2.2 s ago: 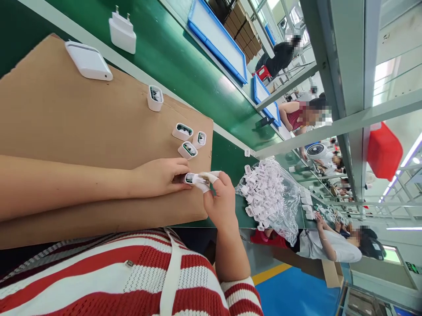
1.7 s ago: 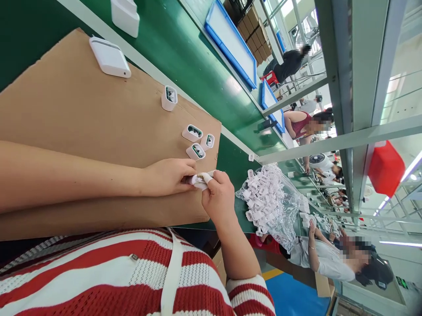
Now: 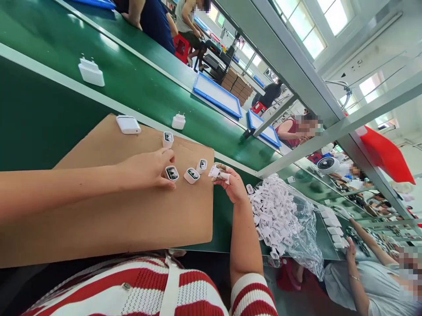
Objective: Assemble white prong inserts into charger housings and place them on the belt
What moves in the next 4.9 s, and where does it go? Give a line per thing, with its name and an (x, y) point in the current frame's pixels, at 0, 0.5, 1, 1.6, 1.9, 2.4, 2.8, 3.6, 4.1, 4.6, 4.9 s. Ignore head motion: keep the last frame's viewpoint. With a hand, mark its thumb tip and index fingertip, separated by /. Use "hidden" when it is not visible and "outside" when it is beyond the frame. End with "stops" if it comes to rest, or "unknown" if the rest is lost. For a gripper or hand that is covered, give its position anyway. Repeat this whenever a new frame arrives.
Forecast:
white charger housing: (171, 174) (176, 184) (178, 186) (181, 188) (182, 188) (184, 189) (176, 188) (197, 132) (185, 124) stops
white charger housing: (167, 140) (167, 140) (167, 140) (167, 140) (167, 140) (167, 140) (167, 140) (167, 140) (165, 166) (171, 181) (168, 179)
white prong insert: (214, 172) (189, 181) (185, 185) (188, 187) (187, 187) (188, 188) (180, 187) (199, 128) (188, 119) stops
white prong insert: hidden hidden hidden hidden hidden hidden hidden (240, 183) (220, 184) (186, 180) (171, 177)
left hand: (175, 180)/(173, 162) (179, 191)/(175, 185) (177, 188)/(170, 190) (175, 190)/(174, 188) (175, 189)/(171, 190) (175, 190)/(170, 191) (176, 187)/(170, 190) (197, 134)/(194, 119) (173, 171)/(166, 165) (171, 186)/(176, 183) (169, 186)/(171, 186)
right hand: (219, 176)/(216, 166) (190, 182)/(186, 175) (187, 187)/(177, 184) (180, 185)/(178, 179) (185, 186)/(175, 185) (184, 186)/(176, 188) (180, 186)/(176, 177) (241, 180)/(240, 181) (218, 184)/(223, 177) (189, 182)/(190, 175) (184, 182)/(177, 176)

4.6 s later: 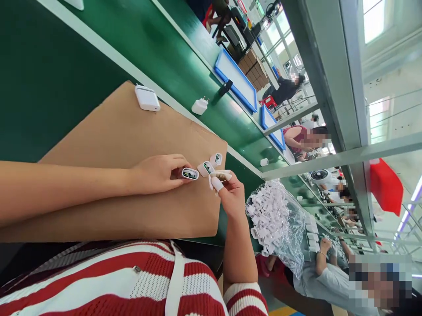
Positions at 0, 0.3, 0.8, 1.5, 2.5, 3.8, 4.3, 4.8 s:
white charger housing: (190, 174) (186, 171) (185, 172) (180, 171) (194, 176) (217, 102) (190, 85) (190, 85)
white charger housing: (264, 162) (264, 162) (264, 162) (264, 162) (264, 162) (264, 162) (224, 123) (199, 192)
white prong insert: (212, 181) (189, 170) (184, 168) (182, 169) (198, 175) (217, 98) (210, 93) (210, 93)
white prong insert: hidden hidden hidden hidden hidden (283, 194) (279, 201) (250, 195)
left hand: (190, 179)/(191, 175) (188, 179)/(186, 177) (188, 177)/(187, 176) (188, 178)/(182, 178) (191, 180)/(185, 177) (220, 107)/(205, 91) (242, 131)/(227, 129) (203, 200)/(202, 198)
right hand: (210, 180)/(211, 172) (202, 177)/(195, 170) (197, 173)/(197, 167) (198, 175)/(187, 170) (194, 177)/(189, 173) (269, 194)/(268, 192) (247, 188)/(247, 185) (228, 189)/(229, 184)

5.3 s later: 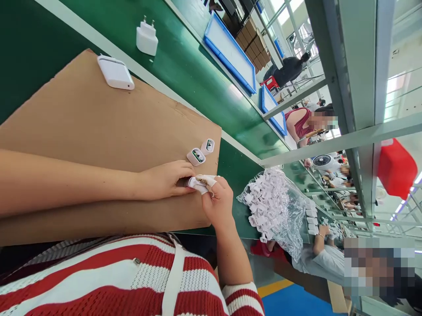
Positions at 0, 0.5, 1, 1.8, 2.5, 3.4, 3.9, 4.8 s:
white charger housing: (194, 183) (197, 183) (235, 147) (210, 65) stops
white two-prong charger: (116, 73) (116, 73) (116, 73) (119, 76) (123, 79) (202, 104) (192, 185) (176, 184)
white prong insert: (199, 183) (202, 183) (221, 136) (190, 42) stops
white prong insert: hidden hidden (254, 199) (248, 194) (226, 185) stops
left hand: (198, 190)/(192, 187) (197, 188)/(192, 188) (211, 141)/(206, 135) unknown
right hand: (204, 185)/(195, 178) (201, 187)/(194, 183) (251, 204)/(248, 196) (248, 199)/(249, 193) (227, 189)/(226, 182) (228, 189)/(230, 182) (193, 181)/(189, 174) (198, 191)/(192, 197)

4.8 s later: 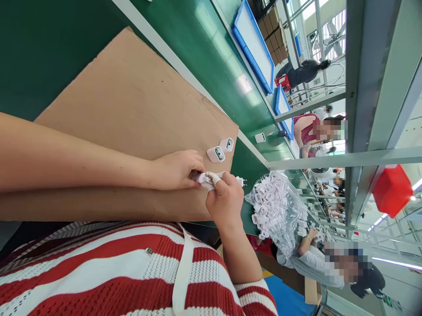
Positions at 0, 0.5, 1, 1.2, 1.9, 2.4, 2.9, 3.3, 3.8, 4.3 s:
white charger housing: (216, 154) (216, 154) (216, 154) (216, 154) (222, 155) (217, 163) (213, 162) (220, 162) (229, 68) outside
white two-prong charger: (204, 180) (208, 179) (215, 98) (217, 73) outside outside outside outside outside hidden
white prong insert: (240, 182) (240, 182) (240, 182) (240, 184) (239, 179) (223, 165) (217, 162) (220, 162) (230, 63) hidden
right hand: (217, 187)/(211, 192) (214, 185)/(211, 187) (237, 184)/(247, 176) (242, 179)/(242, 177) (238, 179)/(237, 173) (225, 169)/(218, 163) (223, 168)/(214, 168) (217, 165)/(213, 157) (257, 195)/(258, 190) (256, 193)/(258, 190)

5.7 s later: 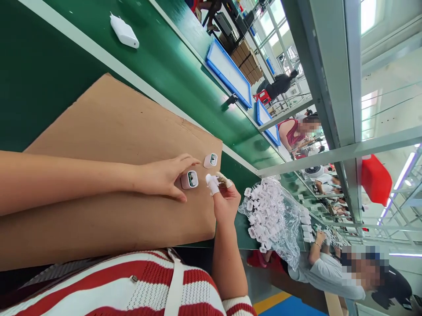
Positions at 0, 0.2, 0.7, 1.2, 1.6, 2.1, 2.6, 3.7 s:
white charger housing: (210, 161) (210, 161) (210, 161) (210, 161) (210, 161) (210, 161) (210, 161) (208, 174)
white charger housing: (189, 180) (190, 182) (192, 182) (190, 181) (191, 180) (190, 135) (189, 92) (159, 67)
white prong insert: (210, 180) (204, 179) (195, 180) (189, 176) (193, 177) (194, 126) (194, 88) (162, 58)
left hand: (188, 197)/(197, 171) (192, 189)/(188, 180) (193, 187)/(186, 185) (191, 186)/(182, 186) (191, 186)/(180, 186) unknown
right hand: (209, 179)/(213, 173) (204, 180)/(208, 171) (204, 188)/(198, 183) (204, 185)/(196, 187) (198, 184)/(193, 189) (247, 195)/(248, 184) (252, 194)/(253, 188) unknown

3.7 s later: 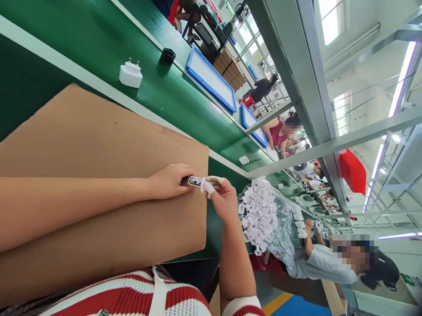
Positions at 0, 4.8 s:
white charger housing: (194, 182) (164, 99)
white charger housing: (244, 160) (182, 120)
left hand: (194, 188)/(193, 183) (201, 122)/(194, 116)

